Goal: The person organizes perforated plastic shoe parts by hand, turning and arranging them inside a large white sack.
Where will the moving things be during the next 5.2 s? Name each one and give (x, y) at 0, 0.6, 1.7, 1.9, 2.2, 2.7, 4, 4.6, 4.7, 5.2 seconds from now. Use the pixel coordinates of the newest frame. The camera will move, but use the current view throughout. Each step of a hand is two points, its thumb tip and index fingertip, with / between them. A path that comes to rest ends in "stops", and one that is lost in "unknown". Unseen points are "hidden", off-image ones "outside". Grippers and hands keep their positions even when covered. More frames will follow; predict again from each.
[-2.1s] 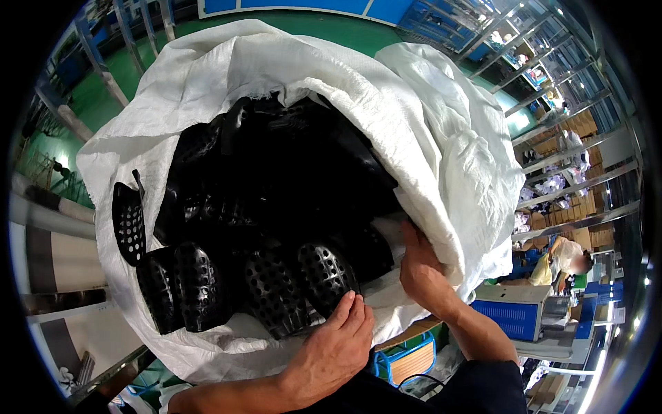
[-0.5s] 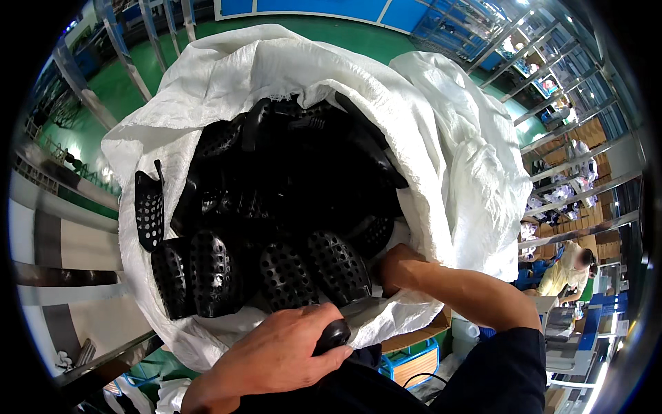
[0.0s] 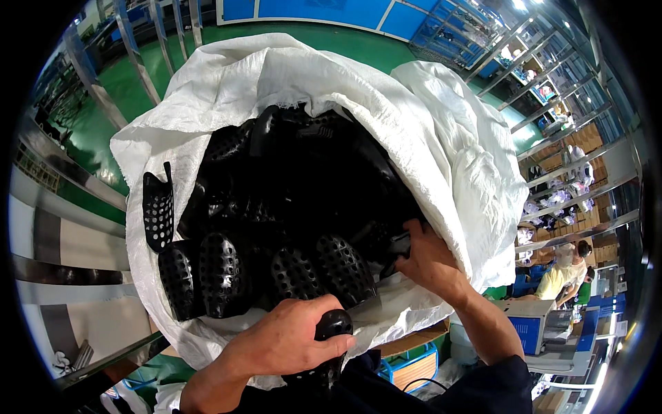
black perforated shoe part: (323, 350) (319, 349) (285, 272) (246, 290) (255, 314) (321, 286) (347, 270) stops
black perforated shoe part: (395, 248) (407, 238) (389, 219) (393, 265) (348, 272) hidden hidden hidden hidden hidden
left hand: (352, 340)/(335, 327) (335, 322)/(330, 314) (262, 274)/(258, 236) (225, 279)/(219, 247) (217, 288)/(225, 265) (258, 280)/(253, 251) (332, 331)/(336, 312) (392, 361)/(400, 335) (391, 364)/(400, 340) (386, 367)/(403, 341)
right hand: (403, 256)/(410, 227) (436, 219)/(422, 207) (419, 282)/(430, 242) (414, 299)/(432, 273) (360, 316)/(376, 276) (329, 340)/(347, 290) (396, 261)/(403, 250) (409, 272)/(407, 263) (401, 271)/(398, 265) (400, 266)/(397, 259)

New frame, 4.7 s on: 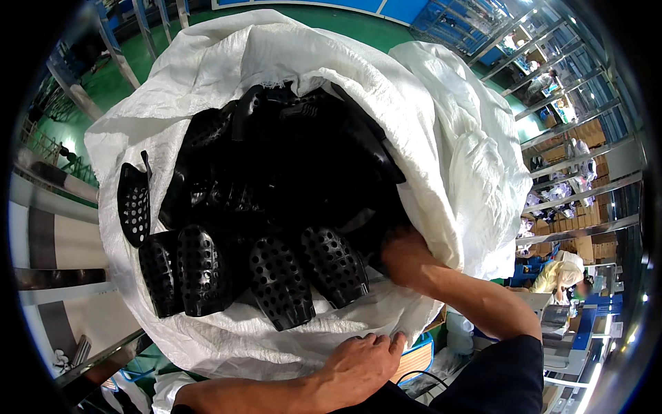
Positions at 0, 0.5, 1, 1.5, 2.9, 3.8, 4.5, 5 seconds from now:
black perforated shoe part: hidden hidden (389, 232) (459, 204) (345, 201) (326, 294) hidden hidden
black perforated shoe part: hidden hidden hidden (344, 255) (245, 229) (232, 283) (276, 293) (339, 275)
left hand: (383, 363)/(393, 338) (378, 365)/(396, 339) (380, 362)/(397, 332) (309, 279)/(358, 215) (270, 248)/(264, 209) (169, 255)/(241, 227) (253, 236)/(271, 220) (302, 319)/(301, 289)
right hand: (395, 263)/(393, 256) (395, 258)/(392, 251) (403, 240)/(403, 231) (426, 289)/(496, 210) (392, 178)/(370, 154) (330, 352)/(352, 316) (319, 344)/(339, 272) (346, 316)/(363, 275)

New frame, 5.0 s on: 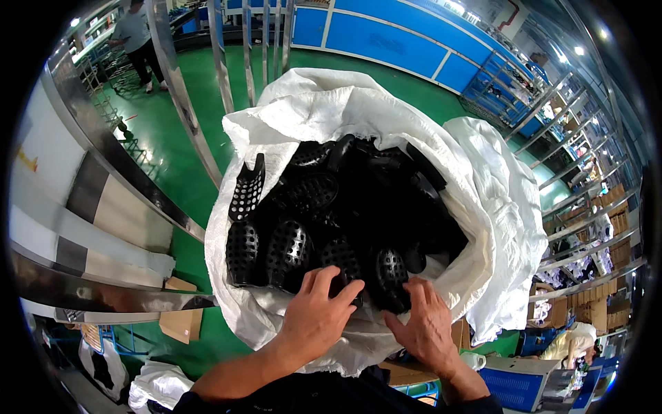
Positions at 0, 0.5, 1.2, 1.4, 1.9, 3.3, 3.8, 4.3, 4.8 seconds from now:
black perforated shoe part: (247, 190) (247, 190) (247, 190) (249, 183) (351, 190) (392, 276) hidden hidden hidden
black perforated shoe part: (339, 265) (337, 276) (284, 297) (305, 306) (290, 191) (302, 245) (354, 255) (370, 264) (385, 264)
black perforated shoe part: hidden hidden hidden hidden hidden (344, 279) (320, 279) (303, 278) (300, 251)
left hand: (354, 311)/(363, 283) (350, 321)/(346, 298) (271, 316)/(259, 303) (242, 310)/(264, 309) (246, 226)/(283, 205) (263, 263)/(283, 262) (324, 290)/(336, 291) (329, 309)/(323, 293) (338, 269)/(335, 272)
right hand: (387, 318)/(407, 284) (358, 223)/(351, 196) (295, 190)/(278, 172) (283, 179)/(269, 172) (381, 207)/(375, 200) (392, 315)/(415, 272) (356, 316)/(388, 257) (385, 301)/(399, 254) (364, 313)/(369, 268)

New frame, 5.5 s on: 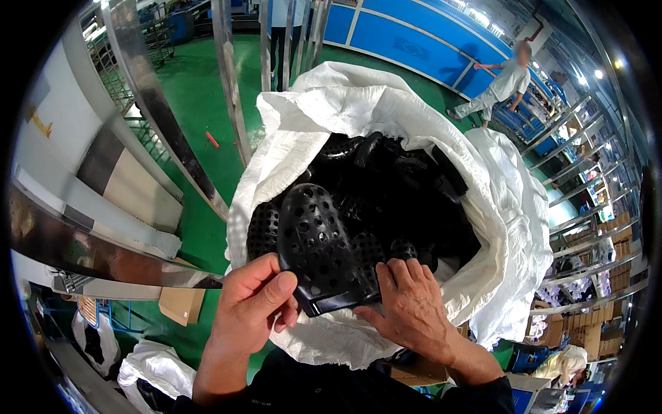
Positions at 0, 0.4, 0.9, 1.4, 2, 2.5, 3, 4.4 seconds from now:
black perforated shoe part: (320, 249) (383, 244) (397, 259) (406, 272) (411, 272) (409, 265) (404, 258) hidden
left hand: (290, 274)/(291, 289) (335, 253)/(346, 269) (369, 302)/(362, 269) (353, 312)/(354, 277) (398, 304)/(409, 274) (397, 304)/(415, 287) (409, 312)/(410, 292) (302, 205)/(306, 197)
right hand: (366, 312)/(383, 269) (385, 315)/(409, 251) (418, 296)/(425, 264) (414, 295)/(421, 257) (425, 295)/(428, 267) (400, 301)/(389, 298) (423, 257)/(423, 238) (393, 163)/(392, 157)

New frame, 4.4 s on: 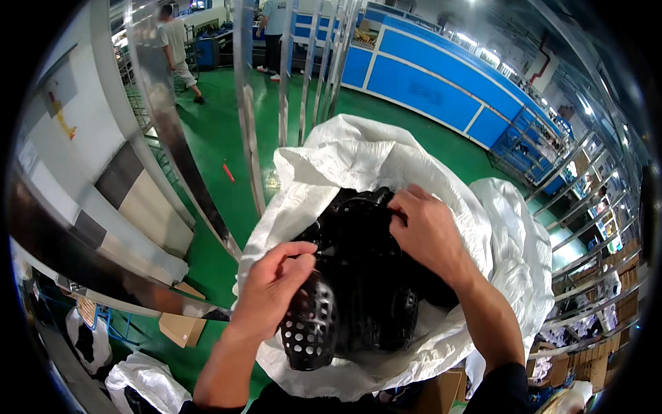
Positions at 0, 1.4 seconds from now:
black perforated shoe part: (309, 321) (333, 253)
black perforated shoe part: (381, 226) (380, 268)
left hand: (308, 255)/(313, 247) (313, 215)/(327, 217)
right hand: (396, 218)/(395, 212) (370, 301)/(399, 242)

